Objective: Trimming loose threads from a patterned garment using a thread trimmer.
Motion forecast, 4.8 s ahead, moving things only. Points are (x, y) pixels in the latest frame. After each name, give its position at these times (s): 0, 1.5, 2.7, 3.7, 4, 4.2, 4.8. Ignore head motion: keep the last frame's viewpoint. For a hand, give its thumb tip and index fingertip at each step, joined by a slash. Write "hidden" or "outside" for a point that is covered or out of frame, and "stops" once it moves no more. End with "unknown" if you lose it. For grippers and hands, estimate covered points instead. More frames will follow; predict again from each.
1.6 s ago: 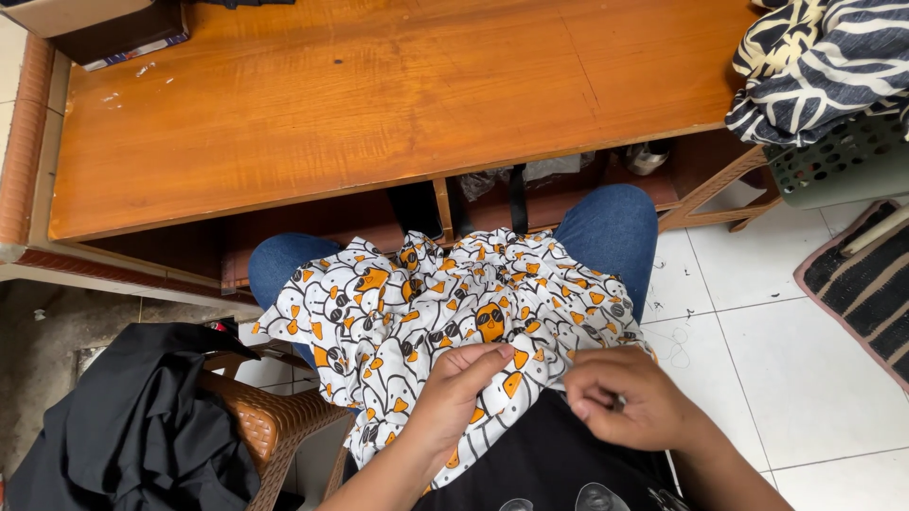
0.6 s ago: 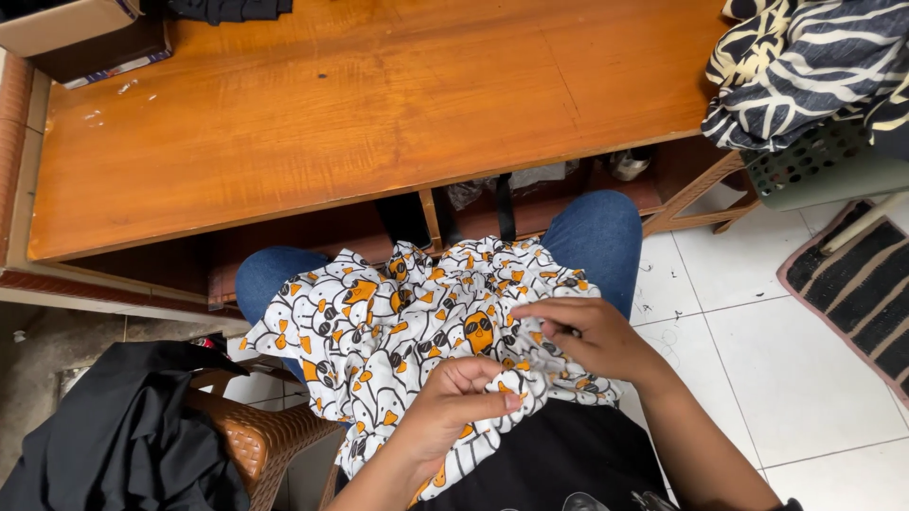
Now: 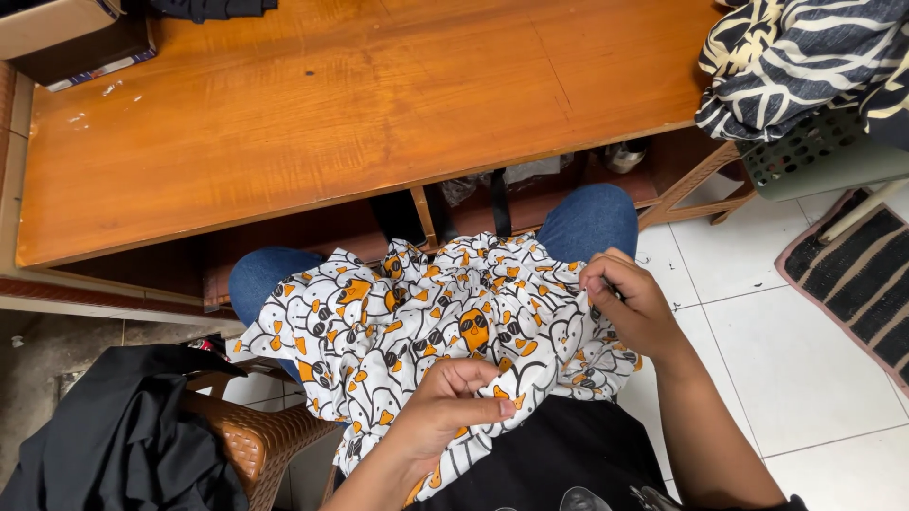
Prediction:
black thread trimmer: (614, 291) (576, 412) (565, 372) (572, 393) (572, 392) (572, 390) (572, 353)
left hand: (518, 412)/(517, 395) (502, 385)/(495, 360) (499, 379)/(504, 373) (507, 386)/(514, 379) (508, 386)/(515, 379) (509, 385)/(517, 381) (483, 381)/(496, 373)
right hand: (590, 279)/(582, 295) (527, 392)/(523, 389) (567, 376)/(544, 352) (528, 384)/(542, 389) (528, 382)/(543, 389) (528, 384)/(539, 389) (539, 371)/(557, 373)

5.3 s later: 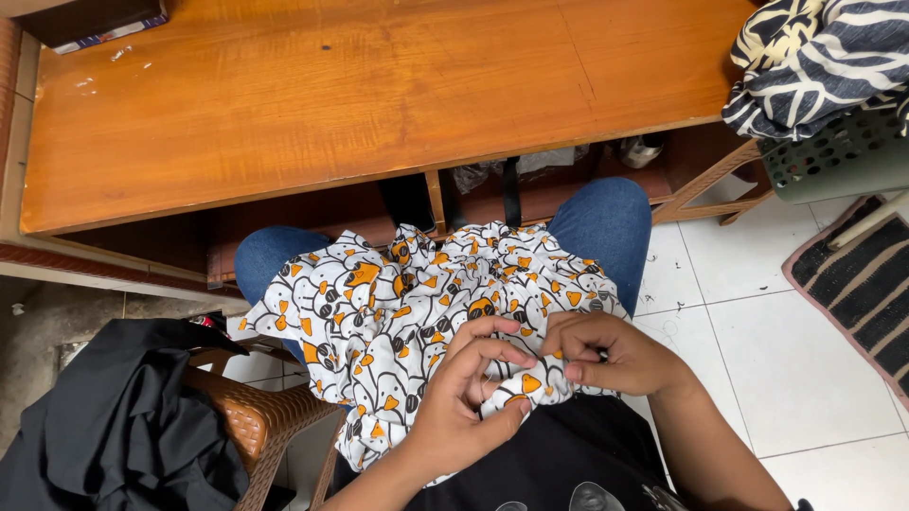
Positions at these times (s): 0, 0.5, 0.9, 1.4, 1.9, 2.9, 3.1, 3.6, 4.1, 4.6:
black thread trimmer: (599, 353) (651, 317) (643, 378) (626, 378) (812, 301) (639, 366) (621, 349) (638, 403) (634, 391) (663, 386)
left hand: (526, 403)/(525, 367) (529, 399)/(516, 360) (528, 404)/(523, 355) (509, 369)/(516, 348) (520, 386)/(517, 348) (557, 439)/(514, 438) (534, 413)/(513, 431) (524, 382)/(536, 390) (526, 388)/(537, 363) (528, 392)/(545, 366)
right hand: (563, 372)/(596, 362) (599, 321)/(652, 327) (573, 380)/(622, 386) (565, 365)/(616, 383) (796, 252)/(801, 311) (569, 361)/(642, 373) (562, 348)/(623, 358) (557, 407)/(625, 403) (563, 373)/(625, 392) (593, 373)/(654, 392)

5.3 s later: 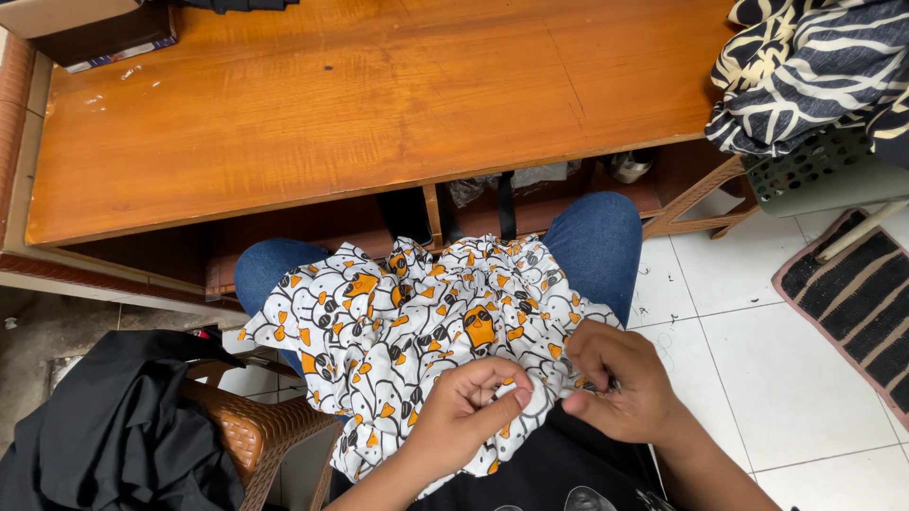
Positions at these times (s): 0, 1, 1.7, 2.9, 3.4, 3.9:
white duck-print garment: (430, 329) (431, 328) (432, 329) (435, 343) (426, 347) (422, 350)
black thread trimmer: (611, 380) (545, 387) (546, 388) (574, 352) (571, 351) (581, 366)
left hand: (529, 394)/(529, 394) (524, 388)/(524, 393) (525, 388)/(527, 393) (370, 391)/(384, 388) (293, 410)/(290, 403) (288, 404)/(216, 395)
right hand: (565, 401)/(605, 388) (548, 361)/(581, 380) (546, 358)/(576, 377) (542, 353)/(539, 364) (531, 348)/(538, 365) (563, 339)/(562, 345)

